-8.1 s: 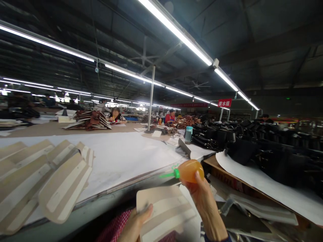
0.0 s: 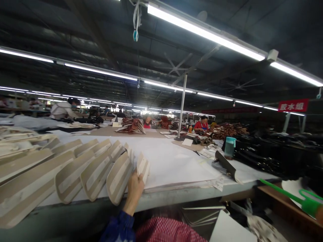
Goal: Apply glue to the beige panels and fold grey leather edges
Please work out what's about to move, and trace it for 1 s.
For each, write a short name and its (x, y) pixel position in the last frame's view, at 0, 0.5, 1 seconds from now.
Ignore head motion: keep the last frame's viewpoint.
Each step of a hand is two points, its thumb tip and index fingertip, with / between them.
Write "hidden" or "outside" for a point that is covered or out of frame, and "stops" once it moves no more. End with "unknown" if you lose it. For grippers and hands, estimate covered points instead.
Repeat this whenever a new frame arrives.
beige panel with grey leather back: (143, 168) (147, 162) (151, 156)

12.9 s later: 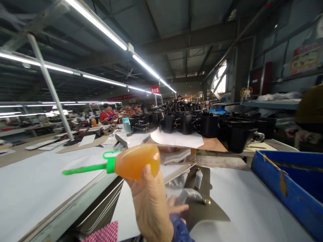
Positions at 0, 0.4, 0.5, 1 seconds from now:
orange glue bottle with green nozzle: (136, 162) (158, 153) (150, 152) (96, 179)
beige panel with grey leather back: hidden (121, 193) (102, 205) (88, 221)
right hand: (147, 164)/(146, 144) (163, 152)/(162, 139) (154, 151)/(153, 140) (93, 184)/(108, 158)

